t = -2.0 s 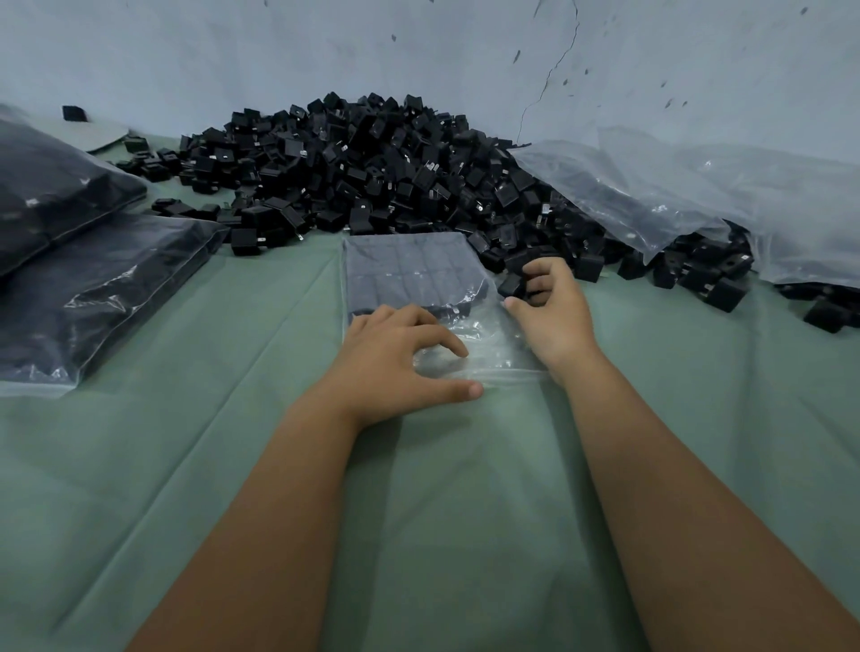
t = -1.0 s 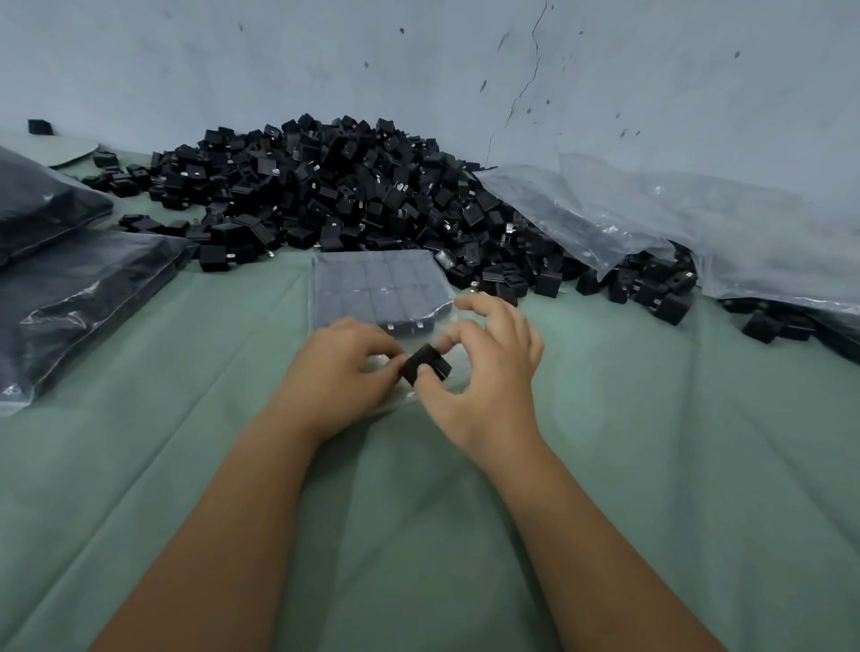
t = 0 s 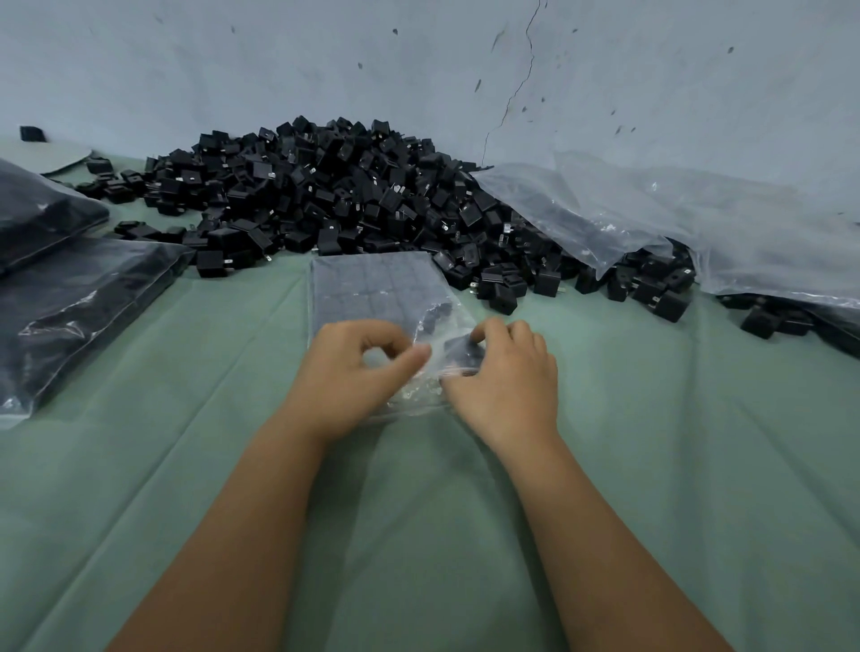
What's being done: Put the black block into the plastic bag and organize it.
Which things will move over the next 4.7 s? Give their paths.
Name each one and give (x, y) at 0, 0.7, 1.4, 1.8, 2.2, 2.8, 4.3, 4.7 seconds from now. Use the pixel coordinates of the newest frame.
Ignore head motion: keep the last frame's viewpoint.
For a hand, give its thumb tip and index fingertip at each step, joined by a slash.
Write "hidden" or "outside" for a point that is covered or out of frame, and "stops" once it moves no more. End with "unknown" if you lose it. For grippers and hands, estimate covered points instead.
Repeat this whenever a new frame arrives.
black plug block: (462, 354) (457, 338) (445, 328) (448, 322) (446, 320) (447, 321) hidden hidden
left hand: (427, 345)/(416, 368) (361, 342)/(340, 295) (377, 327)/(383, 277) (421, 323)/(439, 296) (416, 325)/(440, 299) (422, 326)/(435, 295) (430, 336)/(453, 304) (428, 362)/(483, 331)
right hand: (451, 370)/(471, 343) (478, 356)/(470, 345) (437, 345)/(454, 311) (441, 331)/(460, 314) (452, 325)/(472, 308) (453, 332)/(470, 316) (476, 320)/(460, 301) (496, 300)/(480, 290)

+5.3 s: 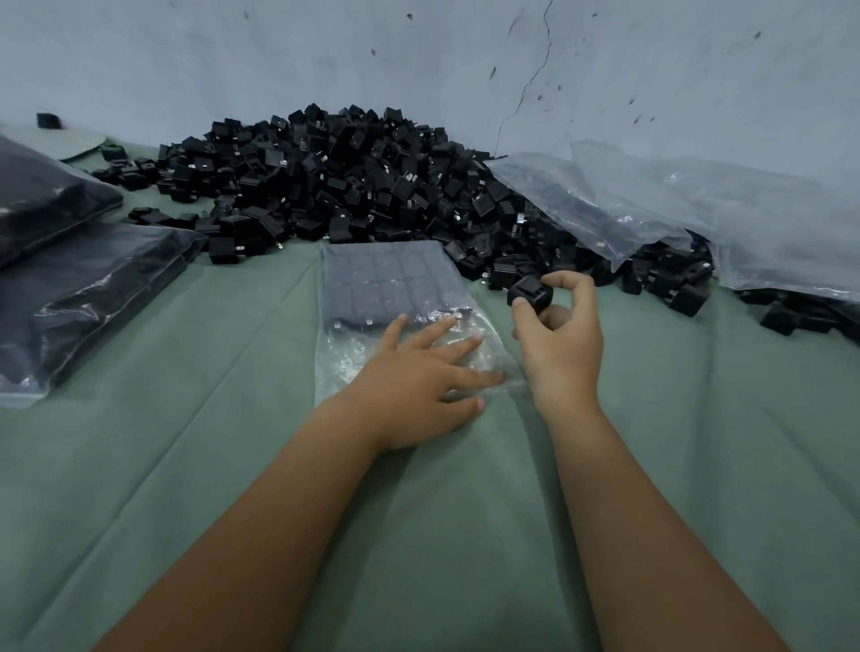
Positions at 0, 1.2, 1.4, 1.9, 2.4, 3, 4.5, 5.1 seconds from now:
clear plastic bag partly filled with black blocks: (403, 315) (395, 311) (393, 314) (399, 317) (392, 316) (403, 316) (400, 287) (397, 295)
black plug block: (529, 294) (382, 369) (384, 374) (352, 366) hidden hidden hidden hidden
black plug block: hidden hidden hidden hidden hidden hidden (512, 287) (503, 306)
left hand: (486, 399)/(513, 371) (307, 277)/(335, 302) (296, 325)/(305, 308) (306, 332)/(311, 319) (335, 327)/(324, 317) (454, 323)/(455, 275) (408, 295)/(402, 260) (390, 319)/(392, 287)
right hand: (519, 297)/(540, 283) (393, 379)/(380, 353) (394, 387)/(398, 387) (349, 380)/(363, 394) (436, 325)/(434, 350) (435, 234)/(425, 218) (422, 297)/(417, 265) (494, 305)/(488, 285)

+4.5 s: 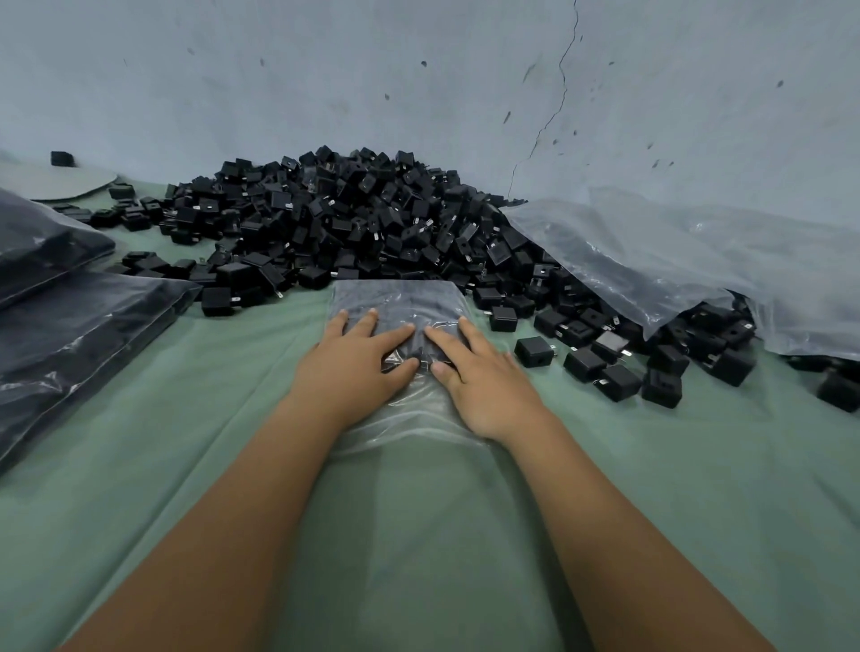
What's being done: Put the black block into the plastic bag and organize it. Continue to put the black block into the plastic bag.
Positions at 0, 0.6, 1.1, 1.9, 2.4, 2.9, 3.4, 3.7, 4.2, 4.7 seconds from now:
clear plastic bag partly filled with black blocks: (407, 352) (403, 369) (403, 369) (400, 366) (404, 368) (410, 375) (404, 370) stops
black plug block: (533, 351) (524, 374) (482, 368) (417, 430) (423, 430) (405, 428) (404, 425) (406, 425) (379, 414) (367, 409)
left hand: (417, 358)/(410, 317) (396, 391)/(398, 351) (429, 450)/(429, 398) (389, 398)/(391, 403) (396, 445)/(399, 445) (366, 342)/(375, 383) (304, 347)/(333, 357) (296, 362)/(318, 361) (310, 363)/(322, 373) (335, 375)/(327, 366)
right hand: (432, 360)/(427, 323) (513, 372)/(506, 348) (469, 383)/(485, 347) (405, 434)/(430, 415) (400, 442)/(425, 412) (403, 430)/(401, 405) (421, 422)/(412, 437) (424, 431)/(401, 431) (385, 449)/(390, 461) (381, 430)/(380, 431)

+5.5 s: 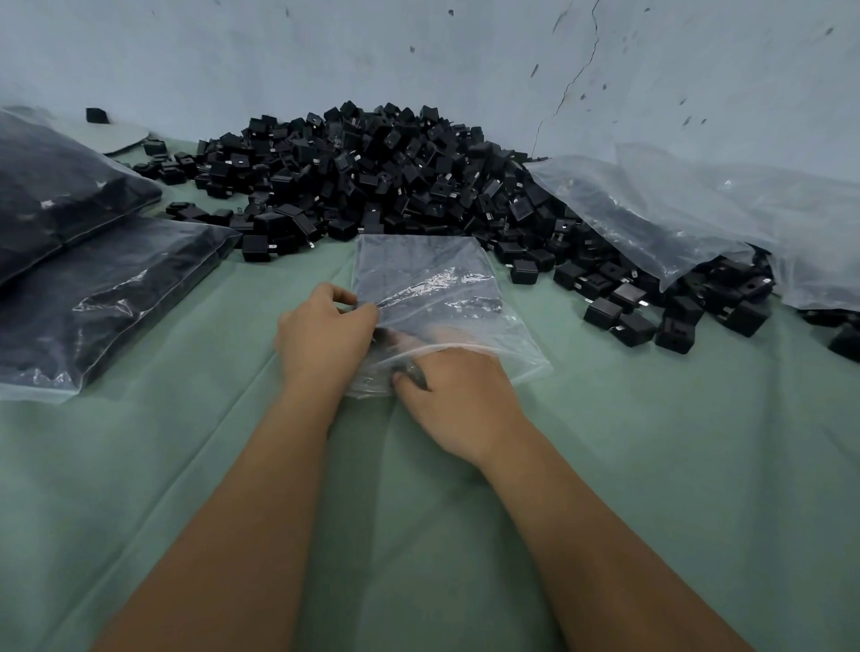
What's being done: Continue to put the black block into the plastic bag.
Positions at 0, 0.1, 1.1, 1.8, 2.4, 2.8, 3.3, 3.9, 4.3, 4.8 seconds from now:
black plug block: (633, 329) (633, 329) (598, 327) (438, 346) (442, 349) (435, 329) (441, 331) hidden hidden hidden
black plug block: (602, 313) (602, 313) (602, 313) (602, 313) (602, 313) (602, 313) (602, 313) (602, 313) (590, 320) (576, 308)
left hand: (370, 306)/(363, 304) (369, 309)/(355, 301) (450, 344)/(444, 322) (417, 295)/(396, 340) (410, 276)/(400, 316) (408, 275)/(398, 311) (427, 320)/(439, 310) (437, 341)/(441, 326) (451, 315)/(435, 339) (443, 317)/(431, 339)
right hand: (395, 367)/(379, 340) (394, 368)/(372, 320) (594, 333)/(611, 300) (418, 350)/(422, 326) (444, 350)/(445, 344) (447, 352)/(436, 335) (460, 325)/(442, 313) (566, 321)/(584, 282) (565, 313)/(587, 309) (562, 305)/(575, 297)

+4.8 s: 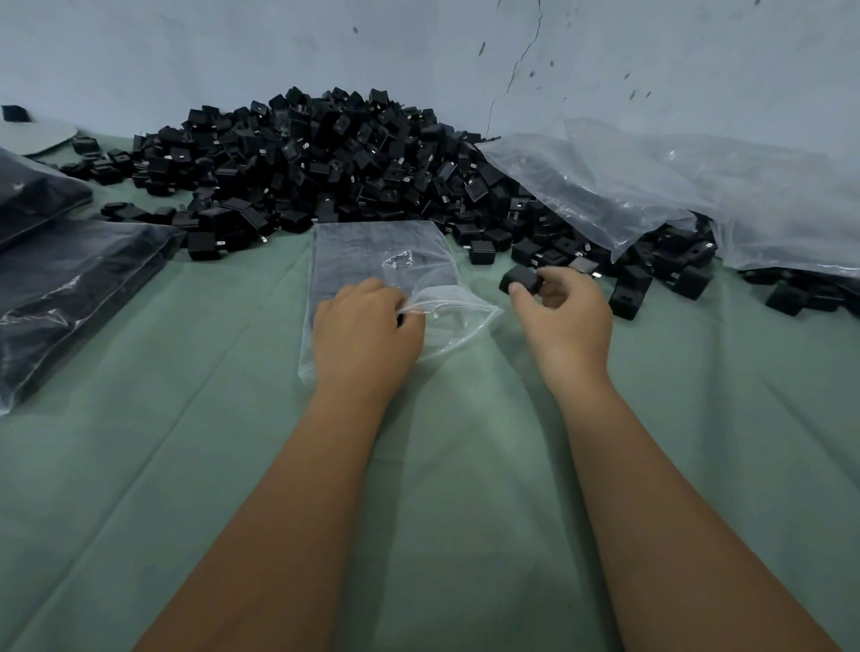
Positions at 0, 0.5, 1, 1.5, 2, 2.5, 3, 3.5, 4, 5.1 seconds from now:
black plug block: (521, 281) (432, 333) (430, 329) (434, 323) (429, 320) (427, 317) (426, 315) hidden hidden hidden
black plug block: (625, 302) (625, 302) (625, 302) (625, 302) (625, 302) (625, 302) (625, 302) (580, 309) (474, 293) (448, 330)
left hand: (400, 302)/(390, 325) (397, 305)/(391, 316) (394, 317)/(397, 300) (398, 321)/(401, 279) (400, 323)/(402, 290) (401, 327)/(403, 284) (406, 320)/(408, 274) (432, 313)/(441, 284) (420, 289)/(423, 302) (425, 316)/(449, 303)
right hand: (516, 281)/(529, 273) (425, 338)/(444, 326) (428, 326)/(437, 312) (438, 320)/(441, 302) (437, 309)/(449, 316) (439, 305)/(450, 308) (484, 286)/(473, 284) (568, 317)/(568, 298) (462, 297)/(475, 272) (462, 309)/(475, 314)

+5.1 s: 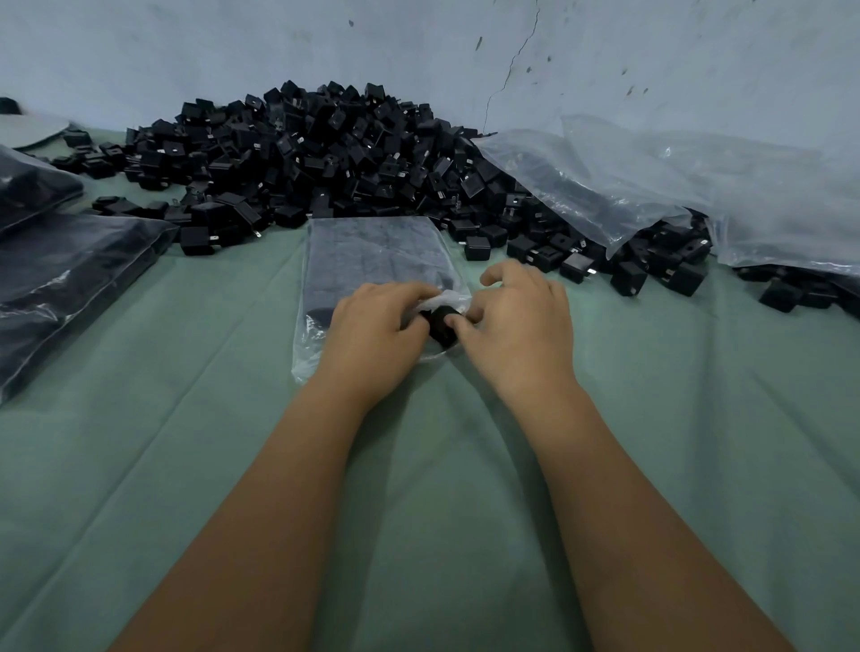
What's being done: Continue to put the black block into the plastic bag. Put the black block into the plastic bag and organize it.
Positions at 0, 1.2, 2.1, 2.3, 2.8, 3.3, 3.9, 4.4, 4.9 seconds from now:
black plug block: (442, 325) (441, 326) (451, 313) (454, 312) (454, 311) hidden hidden hidden hidden
black plug block: (628, 277) (628, 277) (628, 277) (628, 277) (628, 277) (628, 277) (613, 271) (513, 287) (378, 338)
left hand: (419, 311)/(444, 298) (421, 312)/(439, 292) (423, 319)/(432, 308) (420, 315)/(433, 306) (418, 317)/(428, 316) (429, 318)/(440, 253) (465, 333)/(485, 286) (386, 346)/(396, 304) (350, 309)/(359, 317)
right hand: (456, 305)/(470, 310) (462, 323)/(469, 322) (439, 318)/(464, 301) (431, 312)/(473, 304) (446, 317)/(469, 306) (463, 322)/(470, 313) (601, 279)/(600, 263) (499, 292)/(514, 237) (379, 355)/(384, 322)

